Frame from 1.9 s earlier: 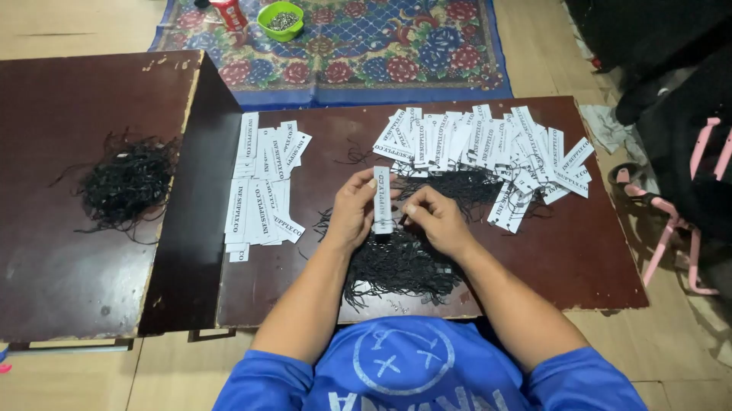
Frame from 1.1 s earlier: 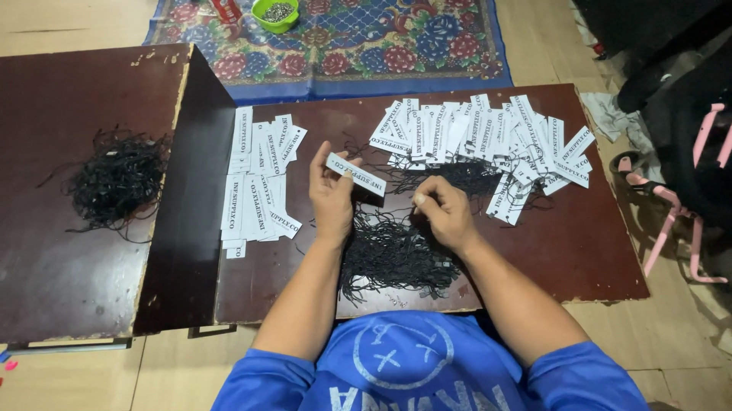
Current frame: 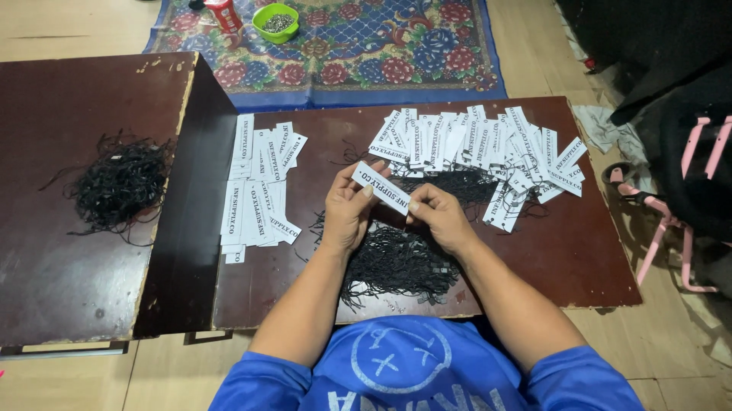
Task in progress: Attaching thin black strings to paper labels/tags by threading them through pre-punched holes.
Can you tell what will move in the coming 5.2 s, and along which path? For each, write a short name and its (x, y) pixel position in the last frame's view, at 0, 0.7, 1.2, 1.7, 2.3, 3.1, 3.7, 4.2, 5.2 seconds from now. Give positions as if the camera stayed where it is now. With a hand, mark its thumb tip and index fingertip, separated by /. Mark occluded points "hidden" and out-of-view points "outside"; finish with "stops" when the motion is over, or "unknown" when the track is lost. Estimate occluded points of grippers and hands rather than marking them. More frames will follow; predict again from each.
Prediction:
white printed paper tag: (382, 188) (376, 204) (393, 220) (396, 224) (398, 225) (396, 228) stops
left hand: (376, 188)/(364, 162) (373, 185)/(377, 171) (398, 206)/(404, 193) (403, 210)/(408, 196) (404, 211)/(407, 196) (404, 210)/(407, 200) (404, 213)/(406, 202) (403, 216)/(402, 206) (402, 217)/(398, 209)
right hand: (408, 204)/(408, 207) (419, 194)/(418, 198) (412, 199)/(410, 204) stops

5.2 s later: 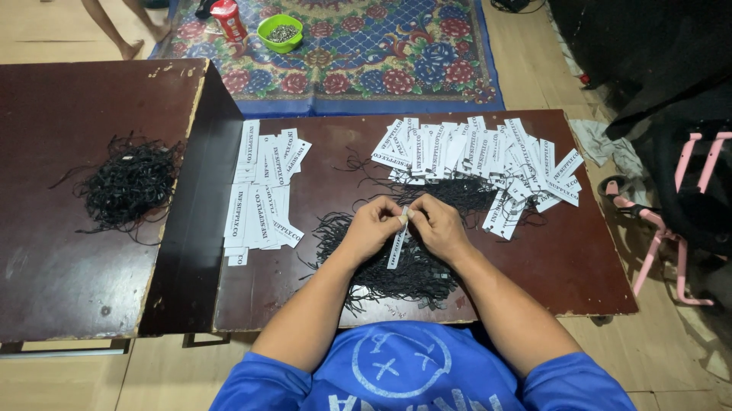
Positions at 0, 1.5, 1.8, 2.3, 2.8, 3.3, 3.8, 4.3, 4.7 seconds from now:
white printed paper tag: (398, 237) (402, 238) (402, 238) (402, 238) (403, 238) (400, 238) (405, 238) (401, 242) (395, 222)
left hand: (403, 223)/(400, 215) (407, 221)/(401, 216) (407, 223)/(402, 214) (406, 224)/(399, 217) (408, 221)/(400, 207) (399, 210)/(402, 211) (402, 217)/(401, 204) (400, 212)/(400, 216) (386, 204)/(390, 207)

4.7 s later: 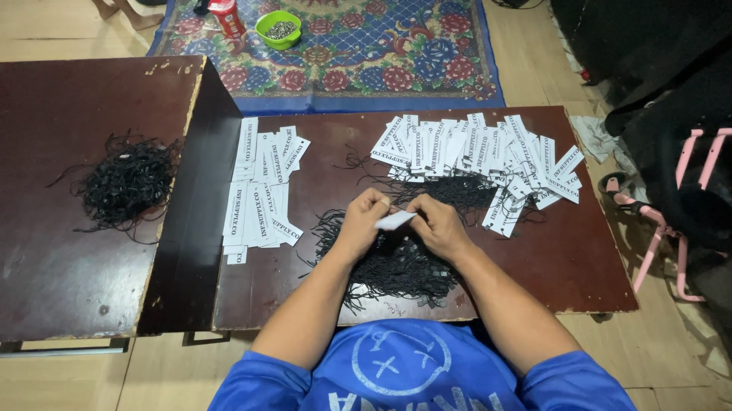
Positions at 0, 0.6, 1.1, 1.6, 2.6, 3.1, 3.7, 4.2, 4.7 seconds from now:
white printed paper tag: (395, 220) (430, 169) (447, 166) (467, 151) hidden hidden hidden hidden hidden
thin black string: (389, 210) (398, 202) (407, 201) (412, 190) hidden hidden hidden hidden hidden
left hand: (386, 201)/(390, 205) (375, 191)/(374, 191) (375, 197)/(367, 200) (362, 186)/(353, 172) (356, 183)/(357, 175) (341, 180)/(344, 173) (350, 182)/(352, 175) (389, 198)/(390, 186) (380, 213)/(383, 218)
right hand: (410, 215)/(409, 213) (436, 192)/(430, 191) (446, 183)/(443, 186) (465, 178)/(468, 173) (420, 228)/(423, 225) (417, 219)/(421, 218) (373, 224)/(374, 224) (395, 193)/(391, 195) (417, 201)/(409, 194)

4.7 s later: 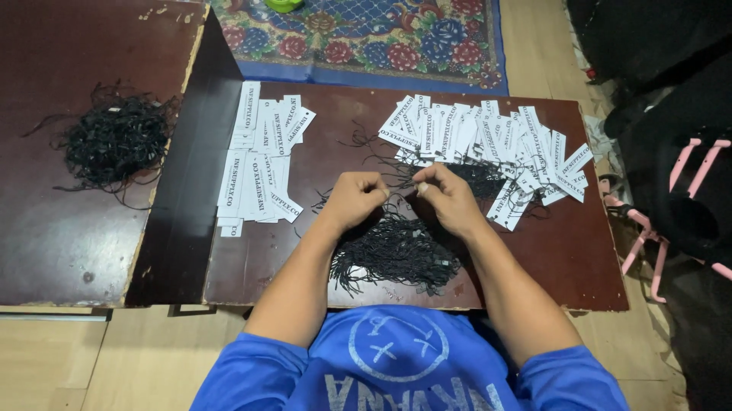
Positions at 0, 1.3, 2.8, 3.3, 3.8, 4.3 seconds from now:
thin black string: (403, 195) (408, 168) (404, 204) stops
left hand: (385, 195)/(387, 200) (349, 153)/(354, 159) (401, 195)/(398, 201) stops
right hand: (423, 186)/(415, 178) (473, 174)/(470, 168) (407, 196)/(404, 201) stops

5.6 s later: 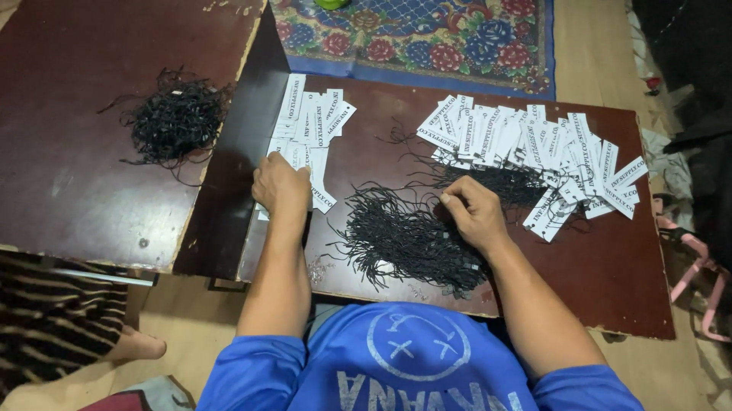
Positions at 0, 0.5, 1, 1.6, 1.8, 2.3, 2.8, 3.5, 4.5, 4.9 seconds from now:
thin black string: (438, 202) (438, 201) (438, 197) (447, 195) (457, 196) (460, 194) (443, 200) (441, 203) hidden hidden
white printed paper tag: hidden (293, 160) (415, 161) (439, 247) (445, 253) (447, 215) (428, 201) (439, 196) (425, 219) (422, 222)
left hand: (304, 171)/(281, 164) (302, 158)/(295, 156) (398, 157)/(391, 154) (453, 223)/(442, 221) (459, 251)/(445, 228) (438, 228)/(447, 207) (434, 195)/(444, 173) (441, 199)/(446, 186) (436, 192)/(441, 190) (434, 195)/(436, 195)
right hand: (445, 193)/(444, 199) (445, 193)/(444, 200) (448, 189)/(442, 190) (454, 182)/(449, 184) (466, 177)/(459, 179) (468, 177)/(463, 179) (448, 187)/(447, 190) (447, 189)/(445, 192) (441, 194)/(442, 201) (440, 199)/(442, 204)

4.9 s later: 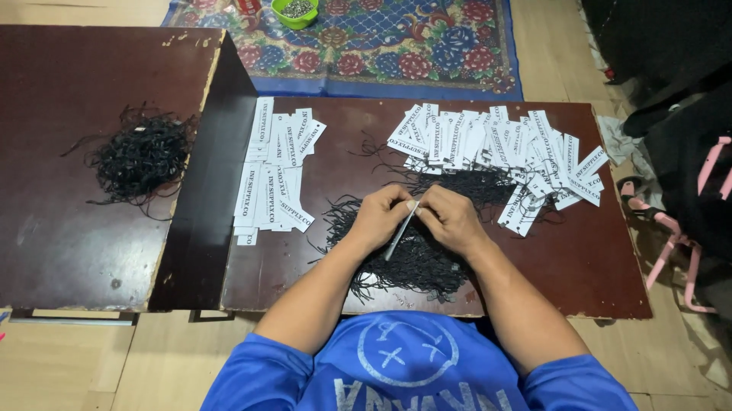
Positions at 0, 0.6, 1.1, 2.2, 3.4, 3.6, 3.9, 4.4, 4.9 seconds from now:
thin black string: hidden hidden (399, 213) (430, 181) hidden hidden hidden hidden hidden
white printed paper tag: (401, 231) (415, 233) (405, 192) (490, 136) hidden hidden hidden hidden hidden
left hand: (411, 202)/(413, 202) (409, 200)/(412, 208) (380, 177)/(385, 177) (377, 180)/(381, 181) (391, 190)/(393, 187) (395, 192)/(398, 187) (416, 218)/(420, 192) (420, 220)/(422, 201) (401, 196)/(402, 196)
right hand: (416, 206)/(419, 210) (419, 207)/(414, 195) (418, 204)/(420, 205) (490, 167)/(500, 158) (416, 210)/(424, 211) (418, 208)/(426, 209) (427, 196)/(423, 202) (427, 193)/(424, 197) (469, 174)/(452, 190)

